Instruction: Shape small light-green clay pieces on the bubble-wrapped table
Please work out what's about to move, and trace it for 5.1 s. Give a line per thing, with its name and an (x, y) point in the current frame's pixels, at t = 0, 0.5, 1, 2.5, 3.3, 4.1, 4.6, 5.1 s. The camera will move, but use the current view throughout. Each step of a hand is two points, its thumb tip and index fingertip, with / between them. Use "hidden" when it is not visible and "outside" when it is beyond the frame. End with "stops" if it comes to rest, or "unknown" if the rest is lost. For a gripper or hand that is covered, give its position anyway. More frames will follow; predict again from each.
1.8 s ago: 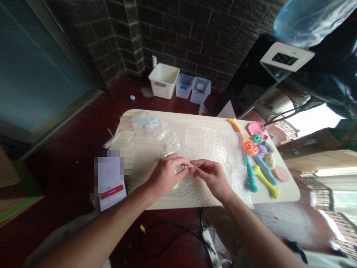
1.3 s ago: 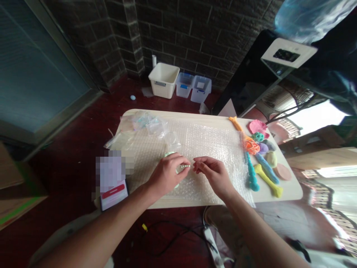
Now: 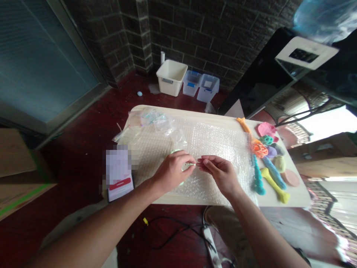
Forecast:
small beaded light-green clay strip: (191, 165) (191, 164) (191, 165) (188, 157) (195, 160) (196, 182) (200, 184) (193, 160)
left hand: (192, 165)/(196, 167) (192, 165)/(196, 167) (193, 166)/(196, 167) (191, 149)/(193, 151) (195, 159)/(191, 155) (194, 176)/(197, 176) (200, 185)/(198, 187) (196, 158)/(198, 157)
right hand: (205, 160)/(202, 159) (205, 161)/(203, 159) (203, 165)/(202, 161) (205, 162)/(202, 160) (202, 166)/(203, 163) (222, 173)/(221, 175) (218, 175)/(218, 177) (211, 172)/(210, 169)

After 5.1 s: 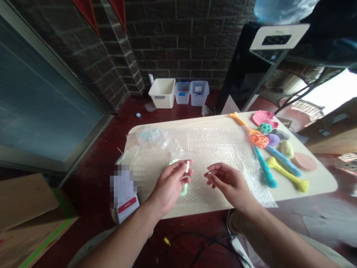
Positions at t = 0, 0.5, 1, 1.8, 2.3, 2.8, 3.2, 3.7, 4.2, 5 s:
left hand: (189, 164)/(193, 163) (181, 160)/(182, 162) (191, 167)/(188, 163) (191, 171)/(192, 170) (191, 171)/(192, 171) (190, 172)/(192, 172) (192, 173)/(191, 162) (191, 170)/(194, 169) (193, 172)/(194, 168) (191, 173)/(192, 171)
right hand: (208, 174)/(209, 172) (192, 168)/(195, 167) (196, 167)/(196, 167) (195, 173)/(192, 171) (196, 171)/(192, 167) (195, 172)/(195, 171) (198, 169)/(196, 167) (196, 172)/(195, 166) (195, 174)/(195, 173) (196, 173)/(196, 171)

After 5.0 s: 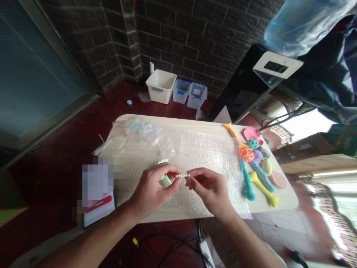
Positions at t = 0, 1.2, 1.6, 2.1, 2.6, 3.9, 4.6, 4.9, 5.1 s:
small beaded light-green clay strip: (183, 176) (178, 179) (177, 182) (177, 180) (182, 180) stops
left hand: (180, 178)/(181, 177) (178, 181)/(179, 180) (180, 183)/(182, 180) (180, 182)/(182, 181) (181, 182)/(184, 180) stops

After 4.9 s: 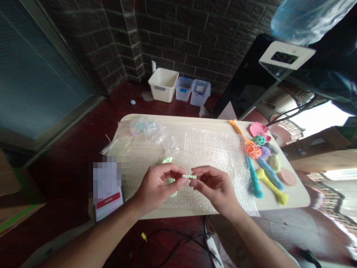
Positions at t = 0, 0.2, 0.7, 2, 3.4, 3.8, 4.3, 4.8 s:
small beaded light-green clay strip: (190, 176) (188, 177) (185, 178) (185, 177) (194, 160) (196, 163) (196, 174) (197, 187)
left hand: (187, 179)/(188, 176) (188, 181)/(188, 174) (190, 181)/(190, 177) (188, 180)/(187, 178) (167, 163)/(168, 161) (173, 165)/(174, 163) (175, 165)/(176, 162) (175, 162)/(175, 160)
right hand: (192, 184)/(192, 173) (191, 183)/(191, 178) (192, 184)/(190, 181) (192, 184)/(190, 183) (201, 161)/(197, 162) (205, 162)/(202, 159) (203, 181)/(200, 169) (203, 186)/(200, 188)

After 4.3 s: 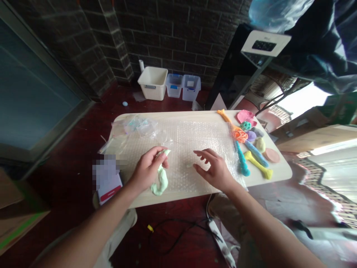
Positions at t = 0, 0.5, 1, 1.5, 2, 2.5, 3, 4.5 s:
small beaded light-green clay strip: (189, 162) (190, 173) (178, 156) stops
tapered light-green clay piece: (165, 153) (165, 152) (166, 154) (163, 156) (176, 160) stops
left hand: (167, 154)/(169, 152) (167, 152)/(168, 151) (170, 153)/(170, 155) (167, 155)/(167, 156) (177, 159)/(180, 159) (181, 164)/(182, 162) stops
right hand: (195, 166)/(192, 156) (196, 172)/(193, 173) (183, 156)/(181, 160) (184, 159)/(180, 157) (182, 164)/(178, 159) (182, 164)/(182, 163) stops

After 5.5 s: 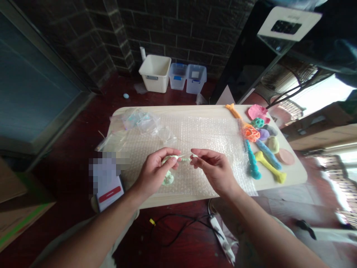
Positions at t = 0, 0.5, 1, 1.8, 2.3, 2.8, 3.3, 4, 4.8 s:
tapered light-green clay piece: (173, 157) (176, 163) (170, 163) (155, 148) (157, 149) (161, 151) (161, 151) (161, 151) hidden
left hand: (178, 156)/(181, 154) (188, 165)/(191, 155) (186, 165)/(182, 165) (160, 147)/(163, 146) (177, 164)/(180, 161) (162, 166)/(169, 168) (173, 163)/(176, 167) (163, 160)/(171, 155) (176, 159)/(180, 156)
right hand: (193, 159)/(192, 152) (187, 164)/(183, 165) (188, 163)/(187, 165) (197, 152)/(194, 151) (198, 150)/(200, 156) (201, 149)/(198, 147) (196, 153)/(197, 163) (196, 152)/(195, 155) (199, 154)/(198, 159)

